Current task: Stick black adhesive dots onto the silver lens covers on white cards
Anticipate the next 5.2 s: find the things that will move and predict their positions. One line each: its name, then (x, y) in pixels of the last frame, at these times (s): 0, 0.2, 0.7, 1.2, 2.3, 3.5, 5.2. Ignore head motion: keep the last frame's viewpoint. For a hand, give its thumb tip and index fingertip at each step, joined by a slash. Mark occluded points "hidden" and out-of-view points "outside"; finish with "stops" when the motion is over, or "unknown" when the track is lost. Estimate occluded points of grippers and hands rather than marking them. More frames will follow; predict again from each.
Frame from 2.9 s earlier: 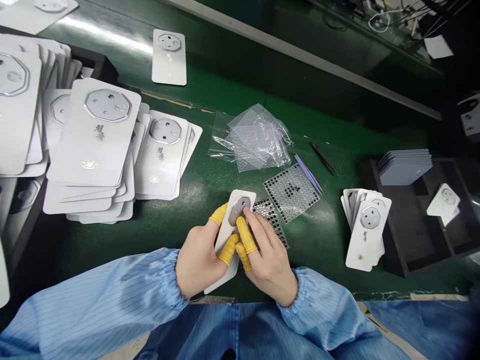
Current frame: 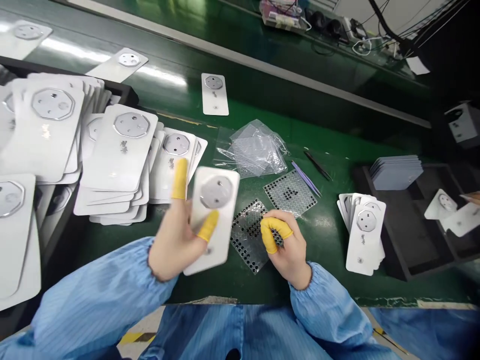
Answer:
white card with silver lens cover: (211, 220) (232, 250) (232, 248) (232, 251) (369, 229) (367, 236) (367, 236)
white card with silver lens cover: (215, 94) (215, 94) (215, 94) (215, 94) (215, 94) (215, 94) (261, 89)
clear sheet of black adhesive dots: (252, 235) (252, 235) (252, 235) (252, 235) (261, 237) (252, 227) (234, 232)
left hand: (214, 211)/(185, 165) (237, 245)/(238, 211) (233, 246)/(236, 211) (238, 244)/(237, 213) (235, 229)/(237, 217) (245, 231)/(231, 202) (270, 94)/(261, 86)
right hand: (262, 229)/(259, 222) (253, 233)/(243, 223) (243, 247)/(237, 227) (242, 245)/(237, 221) (373, 215)/(393, 198) (253, 242)/(243, 240) (294, 222)/(295, 217)

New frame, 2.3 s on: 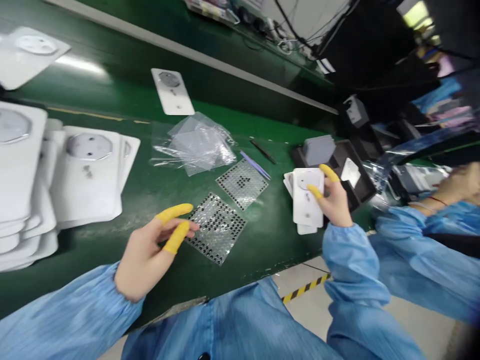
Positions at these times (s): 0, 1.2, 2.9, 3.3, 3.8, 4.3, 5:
white card with silver lens cover: (173, 91) (173, 91) (181, 85) (222, 225) (218, 223) (214, 219) (176, 249)
clear sheet of black adhesive dots: (215, 228) (207, 221) (189, 232) (189, 232) (189, 232) (196, 233) (206, 234)
left hand: (186, 227)/(189, 215) (197, 227)/(183, 203) (199, 85)/(190, 77) (237, 229)/(226, 207) (226, 237)/(223, 215) (222, 221)/(196, 180) (197, 241)/(196, 240)
right hand: (307, 186)/(318, 169) (208, 235)/(198, 236) (244, 206)/(242, 201) (238, 214)/(229, 208) (232, 230)/(220, 215) (239, 222)/(234, 196) (225, 248)/(207, 241)

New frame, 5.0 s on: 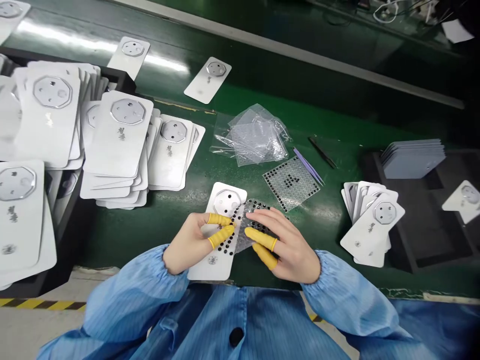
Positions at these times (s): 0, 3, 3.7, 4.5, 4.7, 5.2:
white card with silver lens cover: (218, 231) (213, 236) (238, 239) (239, 247) (236, 253) (381, 208)
clear sheet of black adhesive dots: (246, 226) (249, 198) (249, 198) (249, 198) (249, 198) (251, 220)
left hand: (237, 230)/(236, 228) (211, 241)/(185, 198) (241, 253)/(237, 214) (240, 225)/(241, 211) (245, 228)/(238, 215) (246, 228)/(239, 198)
right hand: (261, 246)/(246, 234) (244, 225)/(240, 213) (243, 248)/(231, 226) (252, 228)/(263, 189) (243, 238)/(258, 201) (396, 197)/(425, 174)

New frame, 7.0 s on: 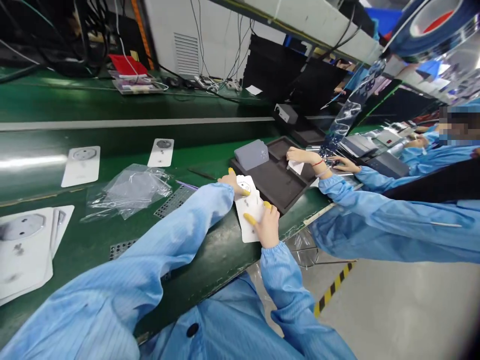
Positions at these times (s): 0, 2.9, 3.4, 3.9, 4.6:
white card with silver lens cover: (161, 153) hidden (103, 279) (103, 279) (16, 324)
clear sheet of black adhesive dots: (126, 252) (113, 257) (101, 261) (112, 260) (78, 272)
small stack of white cards: (249, 208) (278, 153) stops
right hand: (247, 213)/(262, 204) (158, 275)/(150, 254) (157, 267)/(132, 260) (147, 267)/(140, 274) (145, 269)/(134, 269)

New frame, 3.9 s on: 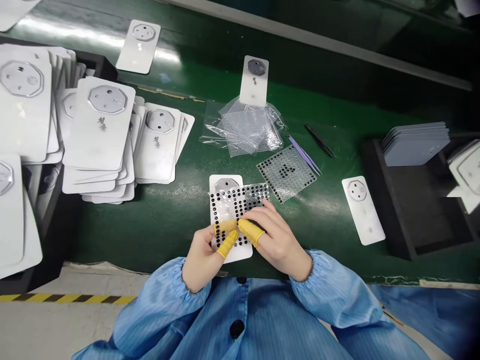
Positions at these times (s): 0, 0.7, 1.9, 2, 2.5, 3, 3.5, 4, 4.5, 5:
white card with silver lens cover: (230, 217) (160, 216) (235, 225) (234, 224) (186, 209) (213, 217) (213, 217) (161, 216) (233, 228) (238, 226)
clear sheet of black adhesive dots: (239, 213) (214, 211) (214, 211) (214, 211) (233, 219) (225, 224) (233, 233) (208, 225) stops
left hand: (244, 241)/(242, 226) (175, 232)/(154, 202) (240, 246)/(227, 211) (240, 247)/(224, 211) (196, 225)/(157, 187) (225, 223)/(228, 219) (224, 233)/(235, 230) (170, 222)/(129, 189) (236, 244)/(221, 201) (242, 246)/(242, 212)
right hand: (251, 228)/(243, 230) (245, 225)/(240, 223) (246, 239)/(239, 216) (246, 242)/(238, 217) (239, 237)/(235, 216) (239, 250)/(232, 233) (240, 230)/(228, 224) (245, 209)/(237, 202) (241, 238)/(232, 217) (245, 232)/(235, 209)

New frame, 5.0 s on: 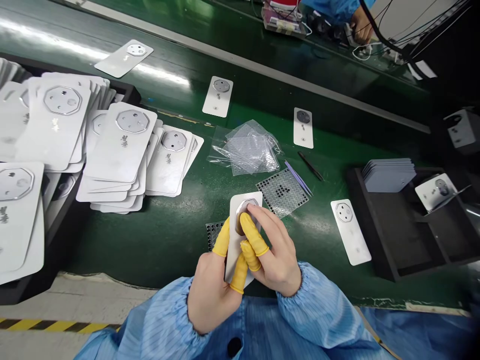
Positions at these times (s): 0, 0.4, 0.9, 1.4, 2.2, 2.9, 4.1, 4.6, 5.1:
white card with silver lens cover: (242, 239) (245, 240) (251, 244) (252, 244) (254, 252) (248, 241) (372, 232) (347, 228) (347, 228)
white card with silver lens cover: (303, 128) (303, 128) (303, 128) (303, 128) (303, 128) (303, 128) (303, 128) (216, 187) (162, 223)
clear sheet of black adhesive dots: (217, 238) (217, 238) (217, 238) (217, 238) (217, 238) (217, 238) (217, 238) (217, 238) (233, 242)
left hand: (242, 260)/(244, 227) (245, 260)/(248, 227) (252, 275)/(248, 235) (256, 275)/(253, 232) (262, 275)/(249, 220) unknown
right hand: (248, 246)/(241, 224) (250, 251)/(243, 230) (265, 256)/(253, 231) (260, 252)/(252, 230) (263, 255)/(254, 231) (256, 243)/(246, 222) (354, 195)/(354, 185) unknown

